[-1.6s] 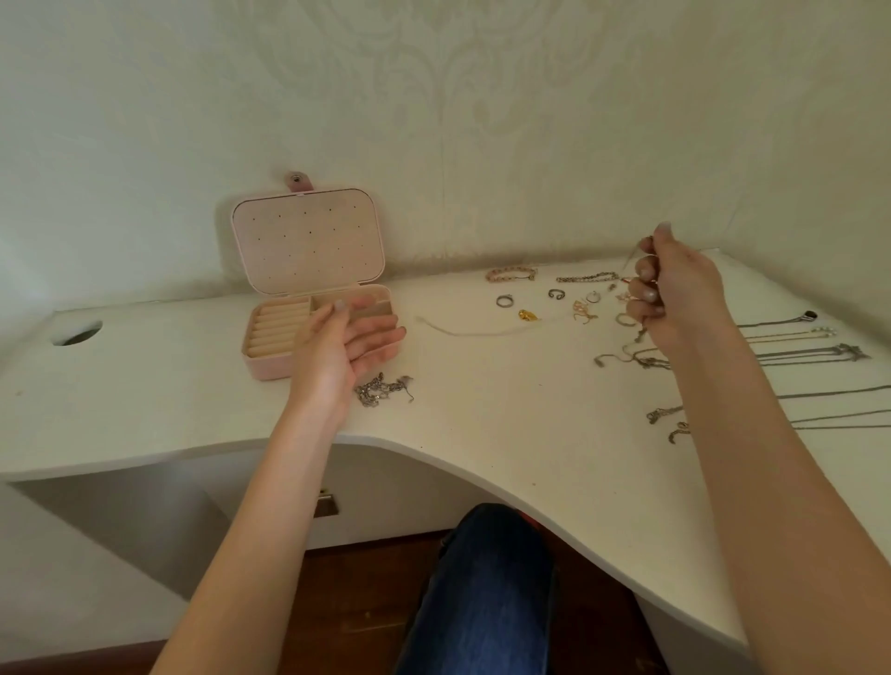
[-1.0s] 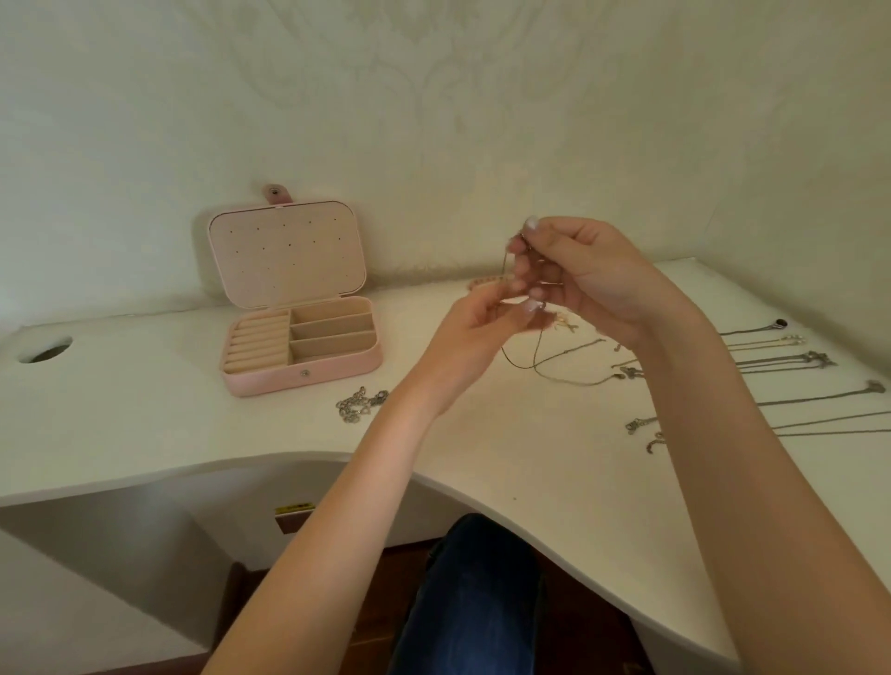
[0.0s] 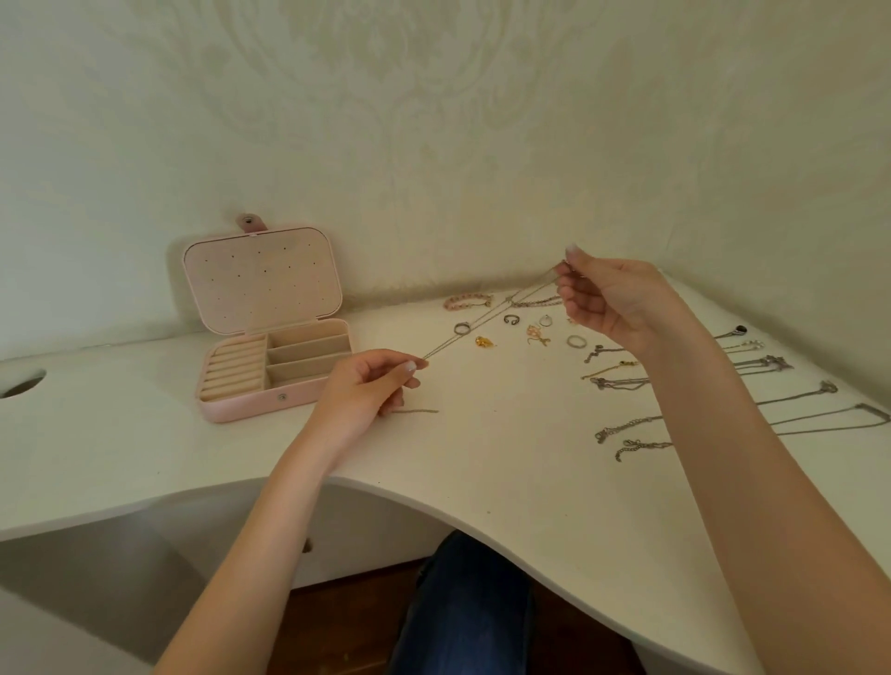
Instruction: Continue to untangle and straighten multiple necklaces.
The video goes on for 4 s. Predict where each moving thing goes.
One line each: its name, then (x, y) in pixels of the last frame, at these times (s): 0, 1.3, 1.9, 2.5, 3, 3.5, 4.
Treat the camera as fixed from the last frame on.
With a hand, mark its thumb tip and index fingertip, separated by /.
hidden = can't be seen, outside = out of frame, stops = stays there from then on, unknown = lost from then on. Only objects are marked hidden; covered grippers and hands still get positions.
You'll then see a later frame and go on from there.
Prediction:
bronze chain necklace: (466, 331) (509, 377) (473, 364) (420, 391) stops
thin silver necklace with round pendant: hidden hidden hidden hidden (284, 435) (309, 406) (290, 430)
left hand: (412, 362)/(428, 363) (415, 357)/(423, 347) (411, 378)/(417, 364) (307, 408)/(311, 414) (292, 429)/(300, 420) (260, 403)/(263, 403) (328, 390)/(330, 372)
right hand: (559, 243)/(553, 268) (544, 275)/(539, 298) (550, 337)/(562, 347) (436, 359)/(423, 357) (318, 411)/(309, 416) (335, 383)/(332, 370) (329, 384)/(319, 354)

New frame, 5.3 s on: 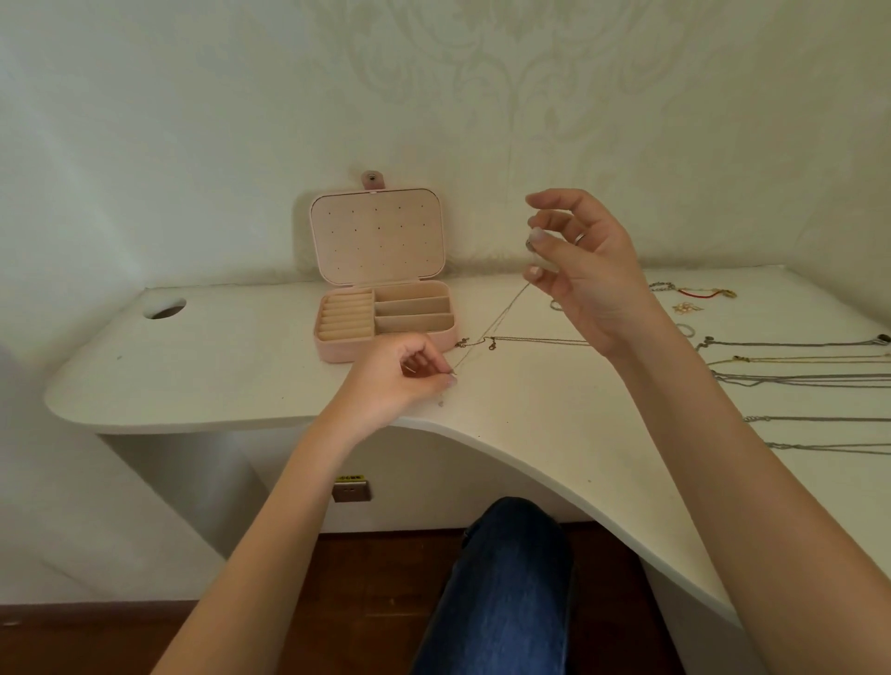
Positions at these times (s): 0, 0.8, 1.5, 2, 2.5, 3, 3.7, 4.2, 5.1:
thin silver necklace with round pendant: (493, 326) (518, 317) (513, 318) (522, 289) (556, 289) (572, 344) (568, 370) (592, 369) (567, 371)
left hand: (454, 382)/(450, 374) (517, 278)/(518, 275) (478, 295)/(491, 293) (505, 305)/(503, 295) (482, 329)/(493, 330) (476, 344)/(482, 348) (453, 302)/(468, 334) (548, 390)/(555, 364) (494, 372)/(477, 386)
right hand: (529, 237)/(528, 202) (527, 248)/(529, 207) (537, 243)/(542, 196) (569, 211)/(580, 166) (652, 229)/(664, 189) (654, 325)/(653, 300) (646, 327)/(646, 309) (652, 311)/(657, 291) (659, 347)/(648, 334)

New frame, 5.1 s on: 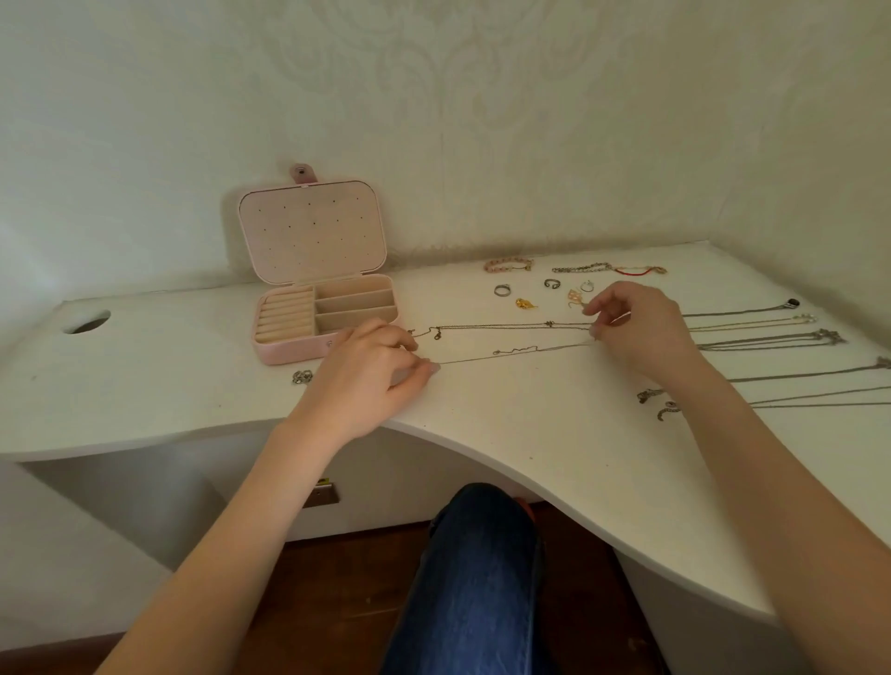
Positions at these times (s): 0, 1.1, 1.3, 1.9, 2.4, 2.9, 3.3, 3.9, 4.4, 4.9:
silver link chain necklace: (302, 377) (317, 375) (310, 379) (250, 364) (292, 338) (398, 339) (473, 352) (507, 381) (508, 378) (484, 340)
left hand: (435, 361)/(424, 376) (309, 379)/(317, 362) (312, 377)/(318, 374) (271, 328)/(283, 335) (309, 342)/(319, 325) (379, 319)/(386, 320) (401, 316)/(420, 317) (407, 353)/(425, 353) (408, 372)/(414, 373) (368, 346)/(383, 347)
right hand: (595, 325)/(584, 313) (493, 353)/(432, 325) (436, 346)/(386, 327) (311, 348)/(311, 351) (352, 312)/(348, 316) (464, 288)/(457, 298) (517, 286)/(506, 295) (562, 356)/(559, 359) (588, 362)/(585, 363) (577, 312)/(570, 314)

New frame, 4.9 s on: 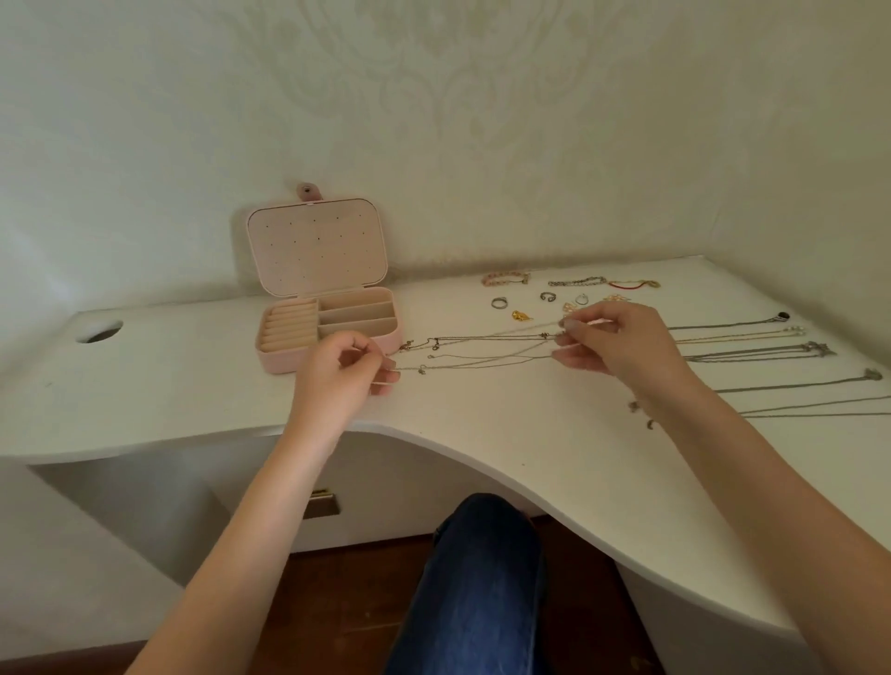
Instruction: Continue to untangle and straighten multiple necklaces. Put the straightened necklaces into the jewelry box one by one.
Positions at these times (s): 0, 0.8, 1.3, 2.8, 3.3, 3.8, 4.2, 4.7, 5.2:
bronze chain necklace: (498, 337) (498, 337) (498, 337) (498, 337) (498, 337) (498, 337) (498, 337) (539, 325) (442, 254)
silver link chain necklace: (476, 349) (349, 289) (328, 290) (352, 331) stops
left hand: (367, 355)/(382, 356) (316, 338)/(340, 335) (320, 306)/(339, 294) (337, 325)/(343, 324) (337, 325)/(344, 325) (364, 306)/(374, 292) (458, 319)/(472, 313) (534, 316)/(538, 281) (430, 249)/(447, 266)
right hand: (568, 323)/(562, 326) (365, 203)/(360, 202) (365, 255)/(358, 247) (390, 309)/(393, 315) (401, 310)/(397, 318) (532, 310)/(530, 307) (587, 333)/(595, 320) (552, 297)/(559, 290) (503, 222)/(482, 219)

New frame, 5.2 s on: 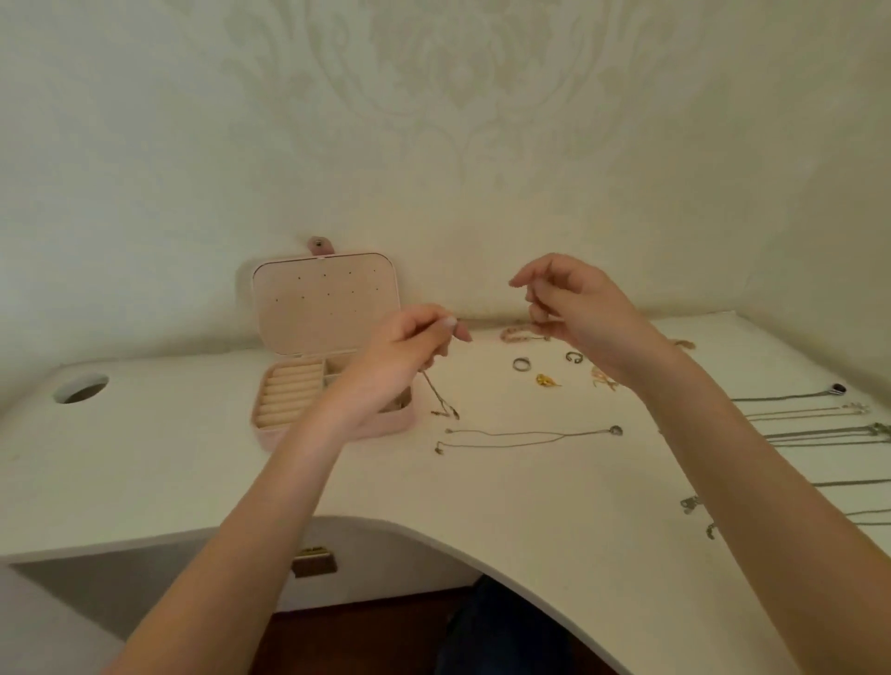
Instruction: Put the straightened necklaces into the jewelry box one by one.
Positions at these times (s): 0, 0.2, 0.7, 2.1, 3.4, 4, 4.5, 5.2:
bronze chain necklace: (466, 326) (397, 289) (350, 295) (360, 375) hidden hidden hidden hidden
thin silver necklace with round pendant: (529, 438) (529, 438) (529, 438) (529, 438) (550, 438) (535, 389) (370, 331) (340, 316)
left hand: (452, 317)/(471, 337) (387, 278)/(408, 298) (350, 324)/(365, 333) (376, 387)/(386, 367) (521, 430)/(528, 427) (502, 388)/(528, 376) (356, 369)/(359, 360) (330, 352)/(332, 349)
right hand: (534, 287)/(511, 286) (428, 318)/(391, 333) (406, 273)/(381, 278) (361, 335)/(355, 317) (602, 440)/(611, 425) (565, 320)/(576, 321) (420, 256)/(430, 250) (392, 243)/(396, 238)

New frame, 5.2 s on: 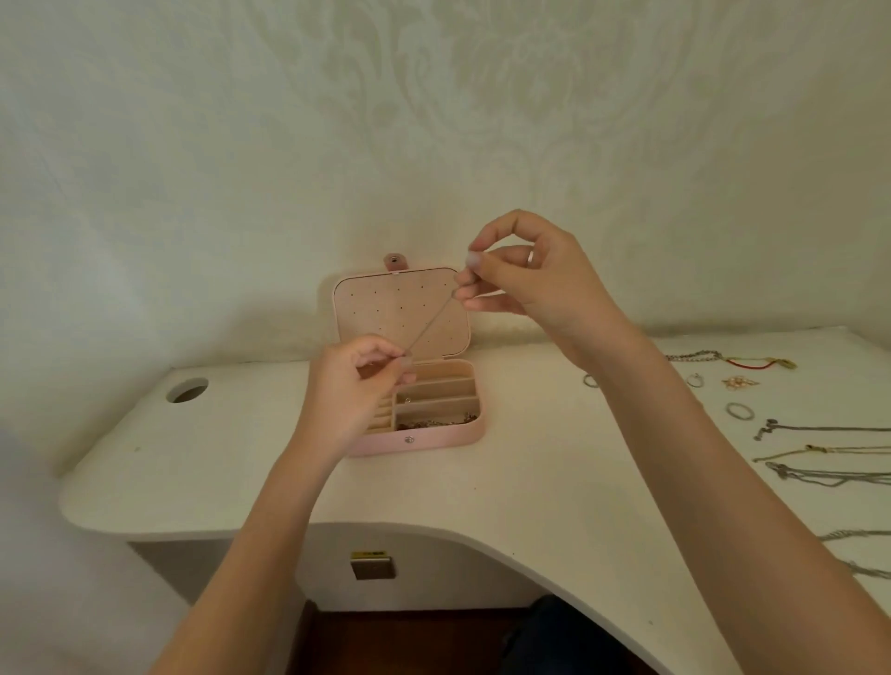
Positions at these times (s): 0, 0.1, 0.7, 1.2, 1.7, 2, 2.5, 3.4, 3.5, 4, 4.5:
pink jewelry box: (408, 363) (408, 363) (408, 363) (407, 366) (481, 437) (497, 436) stops
thin silver necklace with round pendant: (425, 331) (427, 346) (445, 386) hidden hidden hidden hidden hidden hidden hidden hidden
chain necklace with black pendant: (835, 429) (835, 429) (835, 429) (835, 429) (835, 429) (835, 429) outside outside (862, 397) (654, 390) (624, 458)
left hand: (404, 363)/(407, 361) (407, 386)/(413, 382) (423, 397)/(427, 388) (404, 417)/(415, 406) (484, 475)/(494, 459) (554, 472)/(568, 451) (848, 418)/(862, 408) (760, 361)/(802, 389) (700, 358)/(740, 388) (503, 412)/(523, 434) (490, 474)/(510, 442)
right hand: (470, 259)/(475, 254) (462, 287)/(462, 279) (450, 355)/(461, 348) (467, 407)/(466, 411) (559, 467)/(557, 479) (666, 445)/(653, 445) outside outside/(884, 334) (836, 382)/(797, 370) (617, 283)/(588, 280) (539, 346)/(509, 339)

